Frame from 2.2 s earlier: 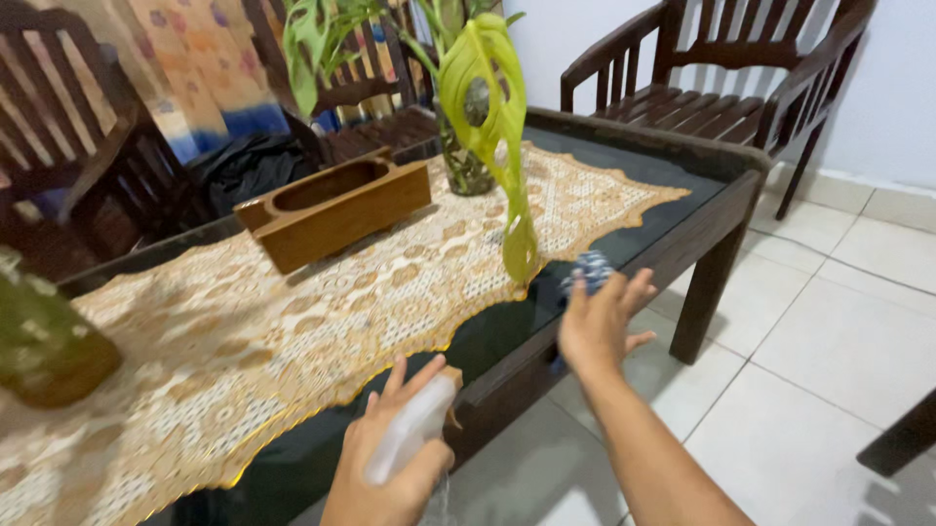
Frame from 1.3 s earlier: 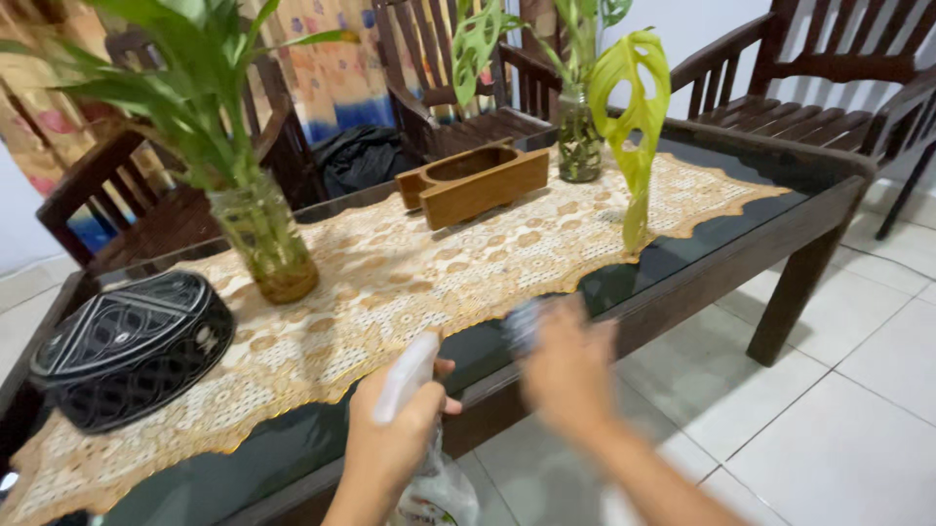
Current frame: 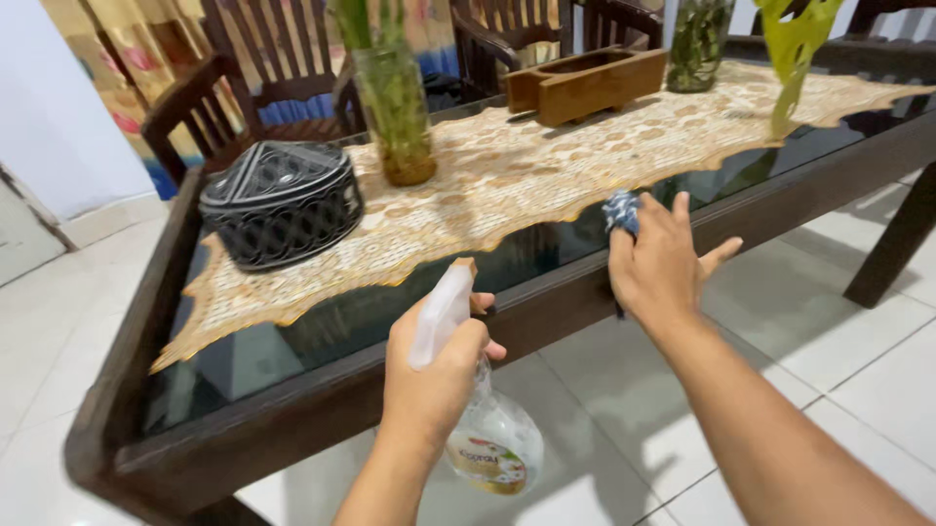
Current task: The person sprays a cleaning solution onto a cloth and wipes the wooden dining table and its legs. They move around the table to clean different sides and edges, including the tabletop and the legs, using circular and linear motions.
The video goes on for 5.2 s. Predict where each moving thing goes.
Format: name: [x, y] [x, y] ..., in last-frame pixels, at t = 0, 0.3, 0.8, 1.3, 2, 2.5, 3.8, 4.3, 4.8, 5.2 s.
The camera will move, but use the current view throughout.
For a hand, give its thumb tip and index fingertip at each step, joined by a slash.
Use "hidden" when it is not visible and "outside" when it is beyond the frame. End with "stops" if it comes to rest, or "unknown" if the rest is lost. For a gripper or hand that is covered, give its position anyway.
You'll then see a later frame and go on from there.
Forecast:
clear spray bottle with white trigger head: [474, 383] [346, 444] outside outside outside outside outside outside outside outside
blue patterned cloth: [622, 222] [479, 310] [216, 396] [103, 440] outside outside outside outside outside outside
left hand: [474, 332]/[473, 279] [343, 383]/[350, 316] outside/[130, 449] outside/[14, 506] outside outside outside outside outside outside
right hand: [612, 230]/[634, 198] [494, 290]/[498, 270] [218, 405]/[238, 357] [150, 420]/[103, 410] outside outside outside outside outside outside

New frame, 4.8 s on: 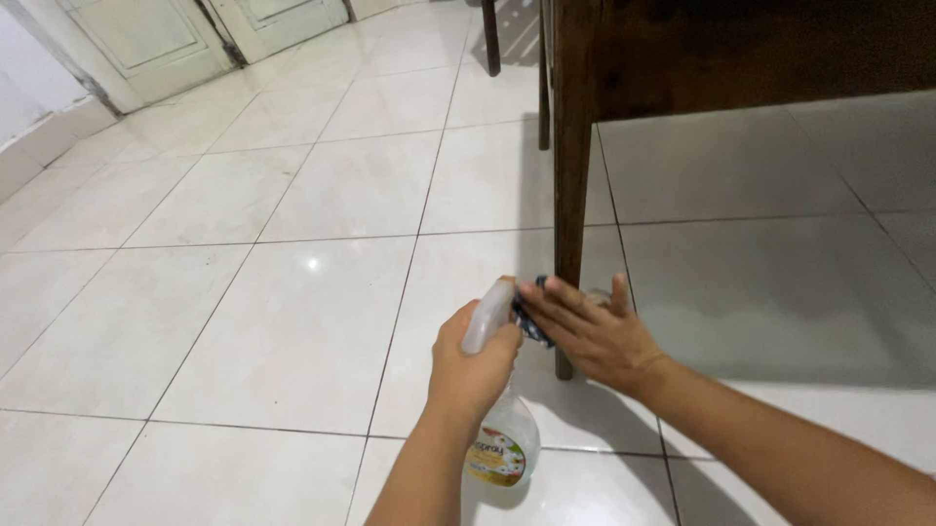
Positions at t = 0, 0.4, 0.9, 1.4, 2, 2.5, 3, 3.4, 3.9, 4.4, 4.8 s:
clear spray bottle with white trigger head: [499, 389] [504, 418] [522, 309] [531, 280] [511, 267] [499, 277] [512, 294] [526, 314] [548, 336] [564, 360] [566, 359]
blue patterned cloth: [532, 316] [559, 380] [603, 211] [546, 210] [533, 183] [532, 191] [539, 255] [548, 222] [593, 226] [588, 320] [584, 317]
left hand: [511, 334]/[516, 325] [511, 354]/[513, 345] [519, 242]/[497, 202] [536, 222]/[528, 138] [524, 198]/[530, 147] [512, 208]/[518, 145] [523, 241]/[527, 187] [528, 262]/[525, 204] [561, 291]/[558, 239] [583, 323]/[577, 263] [585, 326]/[582, 286]
right hand: [569, 323]/[526, 300] [579, 406]/[550, 370] [642, 186]/[650, 159] [559, 184]/[545, 187] [556, 179]/[541, 167] [547, 184]/[542, 151] [549, 232]/[533, 211] [562, 224]/[561, 189] [588, 236]/[583, 231] [596, 269]/[586, 286] [611, 269]/[598, 287]

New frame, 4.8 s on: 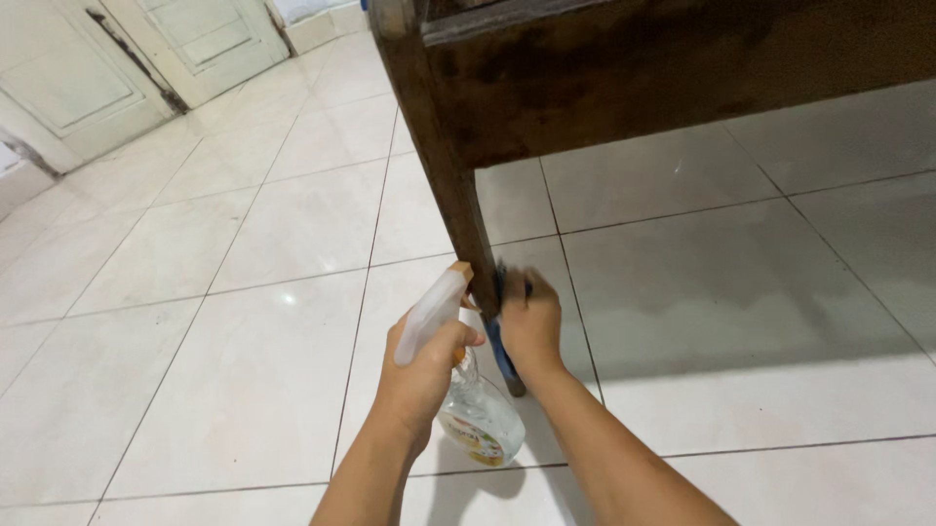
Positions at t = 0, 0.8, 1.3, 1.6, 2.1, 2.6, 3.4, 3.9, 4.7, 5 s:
clear spray bottle with white trigger head: [462, 368] [467, 366] [482, 362] [492, 378] [434, 351] [216, 181] hidden hidden hidden hidden
blue patterned cloth: [502, 321] [499, 300] [527, 316] [536, 377] [511, 277] [366, 127] hidden hidden hidden hidden
left hand: [473, 333]/[476, 293] [475, 341]/[471, 282] [490, 334]/[489, 291] [492, 340]/[484, 285] [446, 303]/[457, 249] [205, 107]/[241, 69] unknown
right hand: [520, 271]/[513, 290] [525, 279]/[508, 291] [538, 296]/[525, 300] [531, 372]/[539, 363] [511, 221]/[502, 227] [360, 27]/[326, 74] unknown

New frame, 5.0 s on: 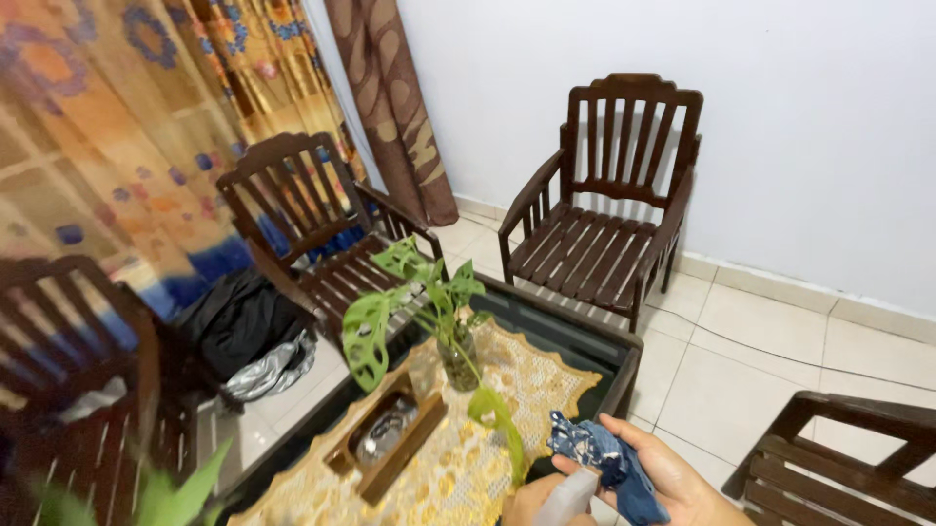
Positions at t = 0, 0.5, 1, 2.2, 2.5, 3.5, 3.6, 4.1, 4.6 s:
clear spray bottle with white trigger head: [567, 501] [574, 317] [555, 239] [548, 238] [572, 264] [590, 355] [592, 354] [585, 347] [571, 336]
blue patterned cloth: [608, 462] [628, 309] [597, 228] [513, 217] [516, 238] [549, 371] [516, 348] [511, 342] [498, 330]
left hand: [582, 498]/[590, 470] [584, 322]/[593, 313] [567, 235]/[569, 223] [533, 229]/[516, 231] [555, 257]/[535, 264] [581, 351]/[575, 358] [582, 351]/[576, 357] [574, 345]/[569, 353] [557, 334]/[549, 345]
right hand: [605, 417]/[572, 433] [630, 279]/[606, 292] [592, 203]/[577, 221] [498, 206]/[499, 222] [497, 231]/[503, 248] [560, 363]/[549, 368] [522, 345]/[513, 347] [515, 341]/[509, 341] [501, 331]/[493, 328]

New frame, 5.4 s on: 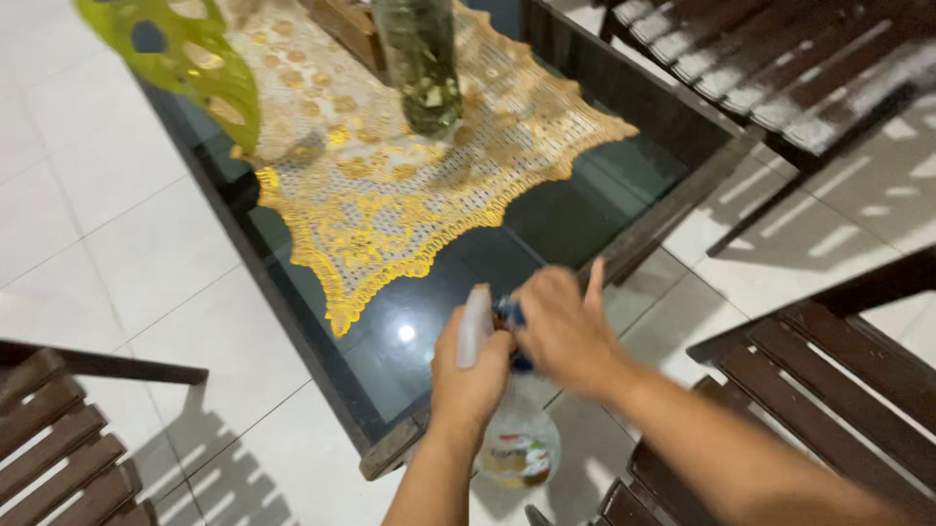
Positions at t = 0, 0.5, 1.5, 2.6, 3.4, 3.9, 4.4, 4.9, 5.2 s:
clear spray bottle with white trigger head: [500, 394] [561, 352] [620, 316] [625, 301] [633, 308] [528, 388] [332, 486] [293, 460] [279, 466]
blue patterned cloth: [513, 324] [563, 275] [669, 190] [654, 171] [633, 197] [553, 281] [410, 387] [335, 465] [380, 450]
left hand: [504, 333]/[496, 323] [563, 289]/[544, 269] [640, 281]/[614, 274] [642, 281]/[615, 266] [651, 286]/[627, 270] [534, 358]/[528, 340] [347, 479]/[349, 416] [309, 475]/[313, 408] [293, 473]/[291, 409]
right hand: [530, 336]/[527, 308] [577, 283]/[582, 255] [663, 179]/[672, 170] [661, 190]/[667, 165] [642, 208]/[649, 183] [566, 303]/[570, 272] [409, 408]/[415, 373] [348, 453]/[364, 442] [368, 477]/[410, 449]

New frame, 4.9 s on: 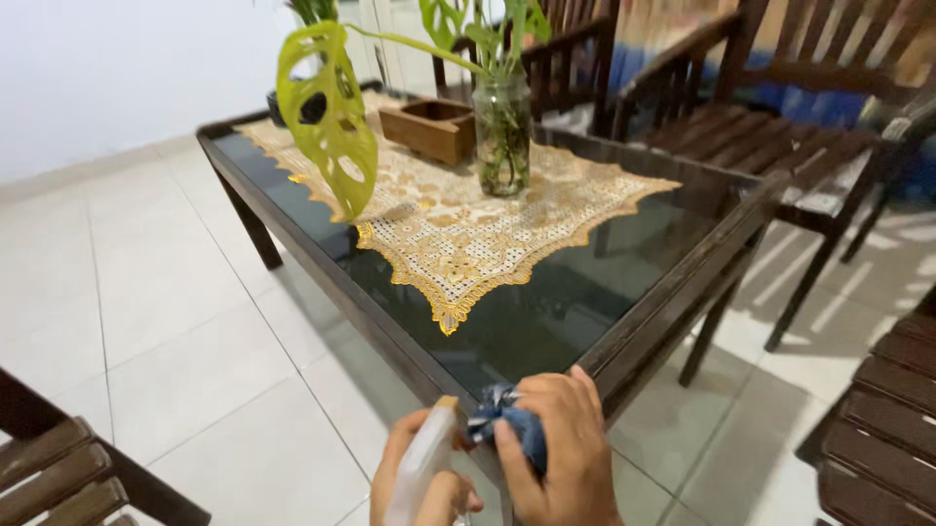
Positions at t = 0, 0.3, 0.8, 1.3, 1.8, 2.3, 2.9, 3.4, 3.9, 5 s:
clear spray bottle with white trigger head: [430, 470] [410, 487] outside outside outside outside outside outside outside [606, 517]
blue patterned cloth: [507, 424] [554, 404] [559, 521] [554, 465] [582, 427] [575, 386] [601, 459] [586, 407] [668, 366] [644, 376]
left hand: [454, 482]/[448, 413] [431, 488]/[424, 414] outside/[464, 486] outside/[470, 497] outside/[510, 508] outside/[530, 508] outside/[541, 493] outside/[565, 494] outside/[586, 480] [622, 481]/[604, 427]
right hand: [521, 407]/[539, 387] [541, 445]/[586, 401] [518, 512]/[557, 479] [526, 515]/[529, 480] [548, 453]/[591, 399] [558, 418]/[590, 367] [564, 472]/[604, 413] [569, 432]/[573, 381] [667, 366]/[655, 325] [636, 372]/[630, 356]

